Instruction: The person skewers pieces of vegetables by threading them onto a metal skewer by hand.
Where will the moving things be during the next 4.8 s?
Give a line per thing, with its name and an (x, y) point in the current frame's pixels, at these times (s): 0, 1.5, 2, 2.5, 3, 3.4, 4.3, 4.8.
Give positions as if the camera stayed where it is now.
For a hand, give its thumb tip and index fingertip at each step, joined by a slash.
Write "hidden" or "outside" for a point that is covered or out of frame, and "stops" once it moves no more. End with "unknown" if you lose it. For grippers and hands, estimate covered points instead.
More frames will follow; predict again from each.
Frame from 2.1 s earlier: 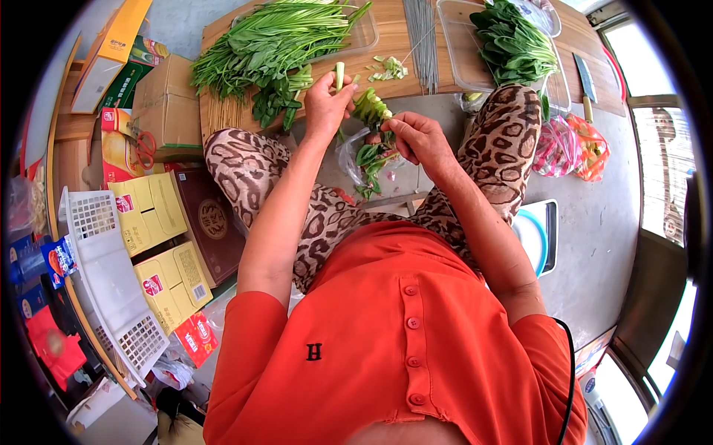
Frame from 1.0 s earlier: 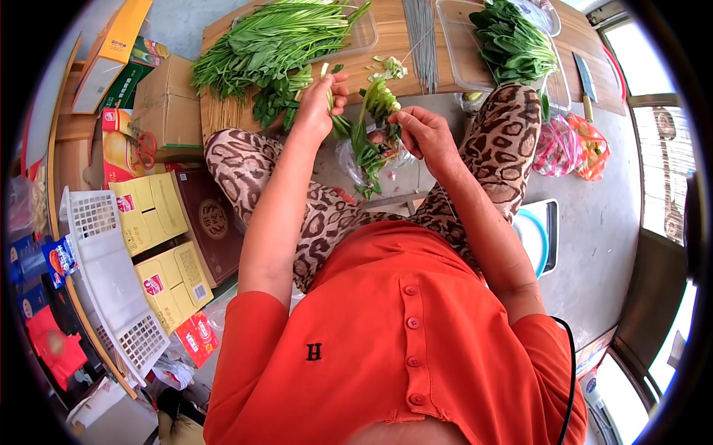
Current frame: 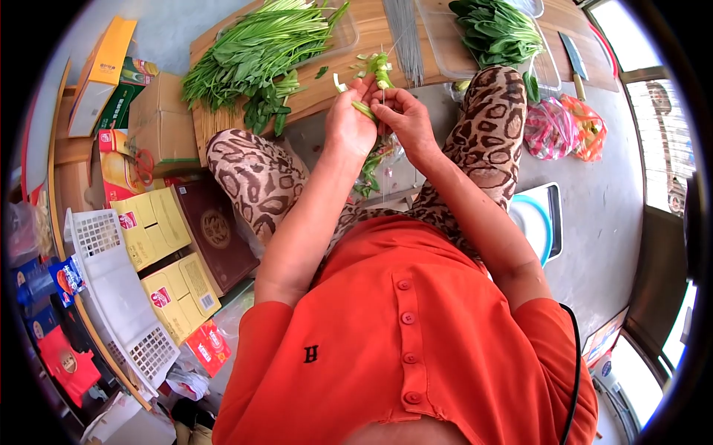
metal skewer threaded with leafy greens: (381, 76) (366, 86) (348, 101) (349, 102) (351, 102) (359, 96) (350, 105) (350, 105)
handful of leafy green stalks: (358, 105) (315, 75) (308, 84) (309, 83) (314, 82) (329, 86) (319, 84) (319, 83)
left hand: (356, 88)/(361, 82) (338, 74)/(333, 73) (329, 81)/(325, 79) (329, 80)/(324, 79) (330, 82)/(328, 81) (335, 83)/(341, 78) (325, 82)/(323, 83) unknown
right hand: (375, 105)/(375, 101) (382, 103)/(371, 109) (371, 120)/(361, 125) (371, 120)/(361, 124) (374, 121)/(364, 127) (379, 113)/(369, 119) (373, 123)/(363, 129) (374, 123)/(364, 131)

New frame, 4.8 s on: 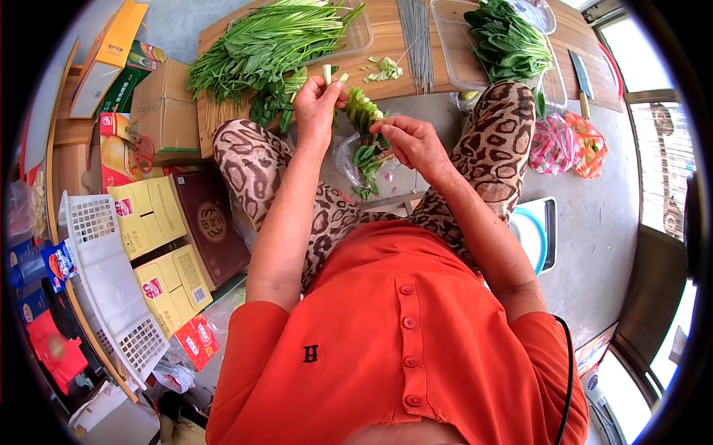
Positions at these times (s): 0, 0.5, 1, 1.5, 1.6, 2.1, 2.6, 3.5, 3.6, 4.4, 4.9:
handful of leafy green stalks: hidden hidden hidden hidden hidden hidden hidden (290, 83) (290, 83) (306, 72) (277, 31)
right hand: (385, 128)/(374, 135) (386, 128)/(375, 135) (389, 124)/(378, 128) (386, 128)/(375, 135) (386, 129)/(374, 135) (385, 128)/(374, 134) (386, 128)/(375, 134) (396, 119)/(384, 124) stops

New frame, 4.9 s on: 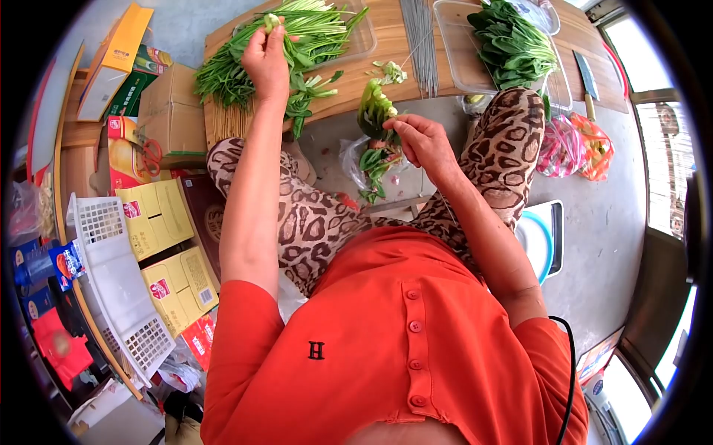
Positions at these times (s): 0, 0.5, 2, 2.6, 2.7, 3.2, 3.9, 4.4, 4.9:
metal skewer threaded with leafy greens: (377, 107) (373, 105) (369, 112) (373, 108) (371, 104) (375, 112) (422, 154) (415, 190) (389, 122)
handful of leafy green stalks: (281, 38) (331, 92) (338, 93) (342, 92) (342, 86) (340, 88) (370, 112) (353, 139) hidden
left hand: (281, 30)/(282, 21) (328, 73)/(331, 71) (350, 87)/(346, 82) (354, 91)/(347, 81) (350, 88)/(346, 80) (342, 88)/(345, 81) (385, 119)/(382, 99) (365, 135)/(359, 117) (359, 84)/(362, 55)
right hand: (397, 124)/(387, 129) (394, 124)/(383, 129) (391, 129)/(380, 135) (395, 126)/(383, 133) (395, 126)/(384, 132) (412, 134)/(401, 145) (483, 196)/(462, 187) (479, 230)/(463, 221) (471, 176)/(455, 169)

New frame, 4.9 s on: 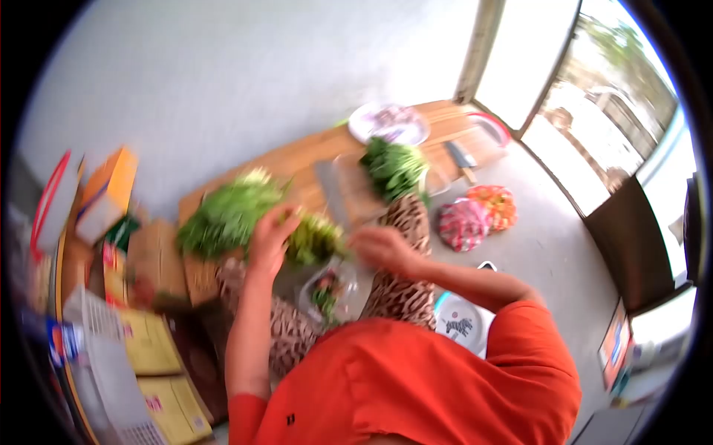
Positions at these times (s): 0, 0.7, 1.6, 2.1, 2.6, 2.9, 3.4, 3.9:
metal skewer threaded with leafy greens: (313, 236) (302, 240) (294, 264) (299, 267) (299, 268) (299, 261) stops
left hand: (295, 220)/(294, 206) (296, 233)/(297, 227) (278, 247)/(279, 244) (283, 244)/(286, 244) (281, 246)/(282, 244) (283, 244)/(284, 240) (289, 238)/(289, 230) (289, 242)/(289, 232)
right hand: (358, 246)/(351, 247) (333, 239)/(330, 243) (475, 262)/(476, 266) (454, 356)/(457, 355) (443, 371)/(445, 375) (447, 394)/(446, 390) (459, 319)/(462, 318) (347, 218)/(343, 207)

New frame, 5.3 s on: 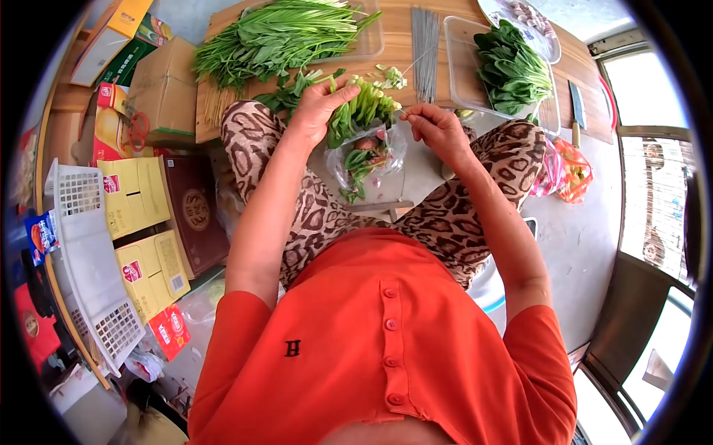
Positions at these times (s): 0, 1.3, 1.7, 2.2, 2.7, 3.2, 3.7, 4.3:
right hand: (412, 119)/(405, 120) (396, 116)/(403, 111) (396, 120)/(404, 111) (401, 123)/(407, 115) (397, 122)/(406, 111) (393, 115)/(400, 107) (389, 111)/(395, 102) (382, 108)/(388, 97)

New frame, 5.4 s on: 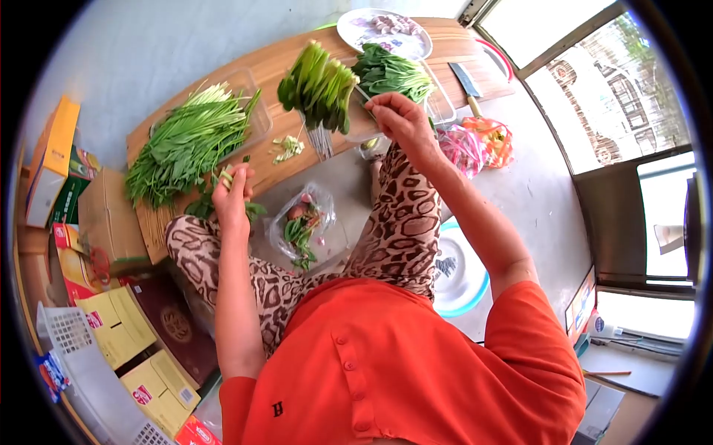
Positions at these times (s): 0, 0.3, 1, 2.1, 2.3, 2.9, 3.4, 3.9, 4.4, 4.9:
metal skewer threaded with leafy greens: (320, 85) (379, 50) (393, 79) (387, 82) stops
handful of leafy green stalks: (231, 182) (234, 181) (240, 179) (240, 191) (240, 189) (238, 191) stops
small pile of pale stem trimmings: (287, 148) (287, 148) (287, 148) (287, 148) (287, 148) (282, 150) (271, 155) (275, 201) (264, 226) (264, 226)
right hand: (377, 109)/(370, 109) (416, 73)/(411, 72) (432, 88)/(434, 84) (304, 136)/(298, 137) (304, 134)/(298, 135) (299, 144)/(289, 141) (288, 150)/(267, 149) (290, 191)/(273, 192) (296, 178)/(291, 173) (292, 230)/(267, 179)

